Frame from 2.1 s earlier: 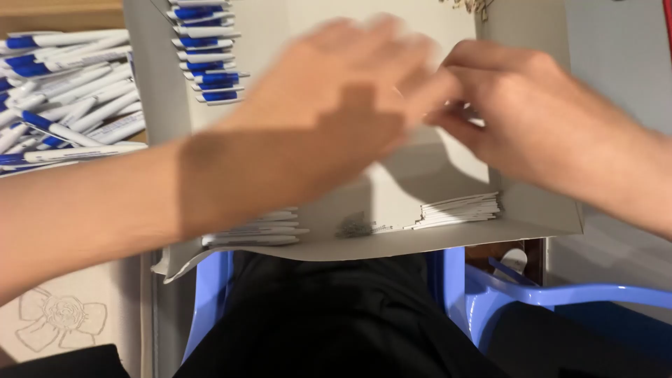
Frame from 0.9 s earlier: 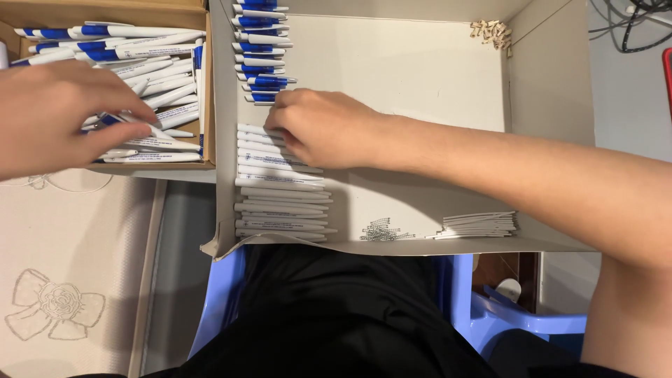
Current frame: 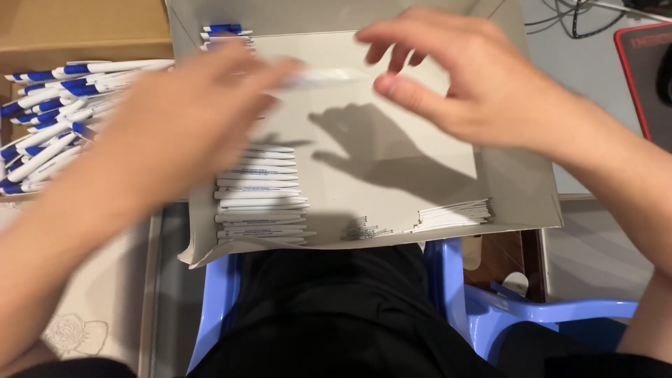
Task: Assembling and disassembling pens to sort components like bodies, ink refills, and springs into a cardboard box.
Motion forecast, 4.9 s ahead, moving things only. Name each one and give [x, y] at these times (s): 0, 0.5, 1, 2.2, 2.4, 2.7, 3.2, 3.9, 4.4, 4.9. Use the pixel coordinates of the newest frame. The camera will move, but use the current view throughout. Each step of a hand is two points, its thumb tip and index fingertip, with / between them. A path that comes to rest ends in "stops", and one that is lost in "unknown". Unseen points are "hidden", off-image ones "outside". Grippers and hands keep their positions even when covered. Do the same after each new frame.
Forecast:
white pen barrel: [331, 77] [378, 124] [376, 136] [371, 136] [377, 133] [377, 129] [378, 128] [376, 129] [382, 129] [382, 128]
blue pen top with white clip: hidden [340, 124] [347, 137] [340, 140] [341, 137] [345, 134] [345, 135] [341, 133] stops
left hand: [263, 106]/[289, 69] [329, 136]/[326, 121] [344, 150]/[330, 134] [339, 153]/[338, 128] [341, 146]/[335, 137] [338, 136]/[331, 143] [337, 136]/[323, 146] [341, 140]/[315, 147] [339, 139]/[336, 131] [340, 137]/[338, 126]
right hand: [376, 87]/[356, 48] [398, 133]/[391, 133] [394, 139]/[390, 139] [390, 141]/[384, 133] [388, 139]/[387, 128] [386, 137]/[378, 124] [386, 134]/[383, 123] [385, 135]/[380, 126] [386, 135]/[382, 126] [390, 136]/[388, 122]

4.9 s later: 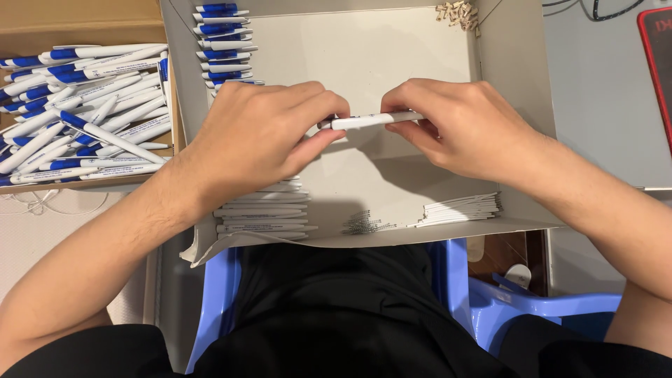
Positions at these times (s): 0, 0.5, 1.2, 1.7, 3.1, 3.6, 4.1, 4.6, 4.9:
white pen barrel: [384, 119] [386, 121] [386, 119] [385, 118] [385, 122] [393, 112] [401, 101] [404, 101] [406, 112]
blue pen top with white clip: [338, 124] [339, 130] [348, 123] [345, 120] [343, 128] [338, 115] [323, 101] [332, 127] [331, 94]
small beige plunger: hidden hidden hidden hidden hidden [362, 116] [361, 102] [372, 101] [373, 113]
thin white ink refill: hidden hidden hidden hidden hidden hidden [372, 100] [381, 107] [387, 112]
left hand: [339, 129]/[337, 116] [342, 141]/[340, 113] [341, 124]/[334, 113] [337, 123]/[341, 117] [350, 144]/[345, 115] [334, 118]/[331, 112] [323, 112]/[316, 97] [333, 139]/[339, 117] [330, 116]/[319, 120]
right hand: [393, 127]/[391, 112] [392, 128]/[389, 116] [391, 129]/[389, 114] [395, 125]/[376, 114] [392, 131]/[393, 127] [397, 121]/[397, 115] [399, 112]/[409, 111] [405, 113]/[385, 95] [403, 114]/[385, 105]

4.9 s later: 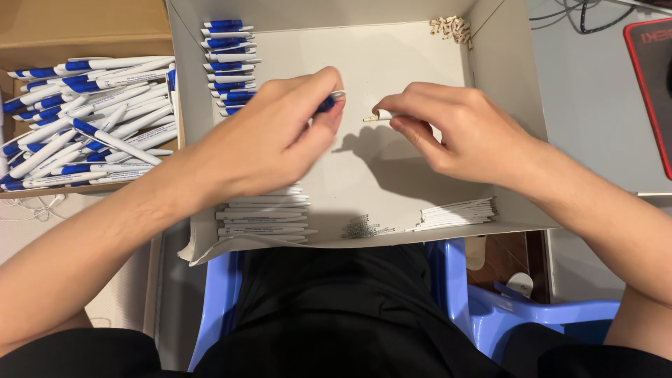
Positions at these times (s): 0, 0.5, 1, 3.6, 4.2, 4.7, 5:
white pen barrel: [401, 119] [396, 119] [403, 116] [315, 110] [325, 108] [280, 93] [256, 63]
blue pen top with white clip: [330, 101] [351, 92] [310, 92] [295, 106] [292, 113] [243, 81] [216, 60]
small beige plunger: [370, 120] [370, 117] [341, 109] hidden hidden hidden hidden
thin white ink refill: [383, 119] [379, 118] [375, 117] hidden [354, 119] [352, 109] [356, 102]
left hand: [328, 121]/[319, 125] [370, 117]/[338, 116] [345, 116]/[306, 116] [313, 128]/[302, 125] [277, 99]/[304, 91] [251, 93]/[259, 85] [224, 83]/[216, 85]
right hand: [399, 121]/[381, 111] [395, 127]/[382, 117] [394, 127]/[388, 115] [444, 23]/[457, 35] [354, 128]/[358, 129] [397, 126]/[398, 129] [409, 121]/[408, 125]

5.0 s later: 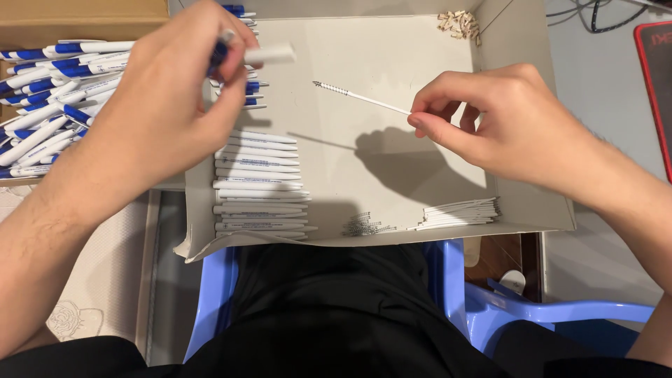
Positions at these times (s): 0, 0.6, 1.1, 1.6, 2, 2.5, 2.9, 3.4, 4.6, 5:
white pen barrel: [262, 55] [304, 96] [327, 100] [342, 101] [362, 118] [367, 114] [359, 108] [311, 48] [284, 102] [281, 82]
blue pen top with white clip: [220, 50] [266, 86] [291, 102] [308, 114] [342, 131] [345, 126] [334, 110] [287, 80] [282, 122] [245, 77]
small metal spring: [335, 89] [335, 105] [344, 115] hidden hidden hidden hidden hidden hidden [362, 202]
left hand: [228, 75]/[219, 77] [307, 104]/[262, 113] [314, 112]/[281, 129] [326, 128]/[296, 141] [338, 141]/[325, 140] [343, 149]/[323, 148] [354, 143]/[318, 138] [292, 111]/[288, 104] [260, 145]/[258, 154] [293, 131]/[252, 102]
right hand: [418, 121]/[417, 125] [422, 109]/[424, 113] [499, 13]/[472, 22] [435, 168]/[439, 175] [443, 202]/[460, 203] [411, 176]/[405, 164] [382, 132]/[367, 133] [385, 183]/[390, 190] [361, 177]/[355, 182] [307, 147]/[315, 157]

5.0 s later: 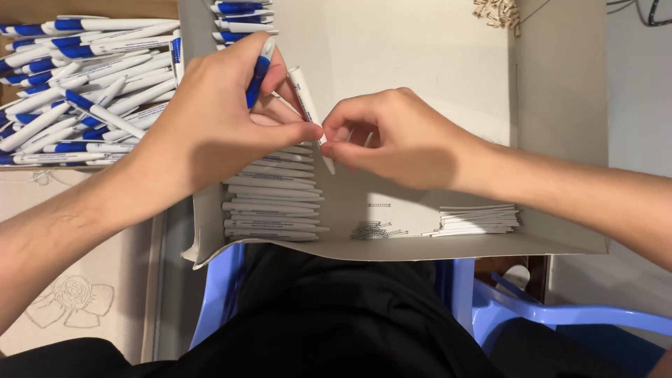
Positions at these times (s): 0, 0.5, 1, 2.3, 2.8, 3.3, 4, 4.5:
white pen barrel: [312, 118] [266, 146] [257, 137] [257, 137] [257, 137] [257, 137] [257, 137] hidden
blue pen top with white clip: [259, 72] [238, 41] [300, 101] hidden hidden hidden hidden hidden
white and blue pen: [108, 117] [108, 117] [108, 117] [108, 117] [120, 124] [46, 7] [407, 141] [399, 126]
left hand: [309, 133]/[266, 102] [257, 58]/[256, 62] [306, 116]/[325, 91] unknown
right hand: [323, 150]/[331, 161] [303, 180]/[309, 180] [313, 169]/[308, 162] [429, 129]/[424, 130] [428, 128]/[423, 129] [431, 122]/[425, 124] [421, 147]/[410, 135] [435, 128]/[420, 116]

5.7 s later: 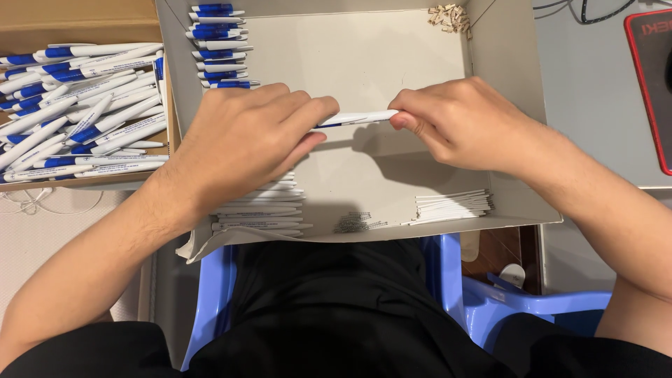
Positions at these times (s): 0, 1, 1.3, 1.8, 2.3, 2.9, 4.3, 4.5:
white and blue pen: [355, 119] [355, 116] [357, 120] [361, 122] [363, 130] [370, 129] [359, 133] [368, 131]
left hand: [322, 127]/[321, 112] [328, 130]/[323, 110] [324, 123]/[317, 115] [330, 142]/[323, 117] [326, 136]/[311, 139] [324, 138]/[298, 146] [324, 138]/[295, 151] [324, 138]/[294, 151]
right hand: [405, 116]/[403, 122] [396, 117]/[410, 125] [394, 123]/[408, 129] [392, 127]/[394, 122] [393, 136]/[390, 129] [394, 139]/[396, 125] [395, 132]/[393, 132] [395, 136]/[395, 124]

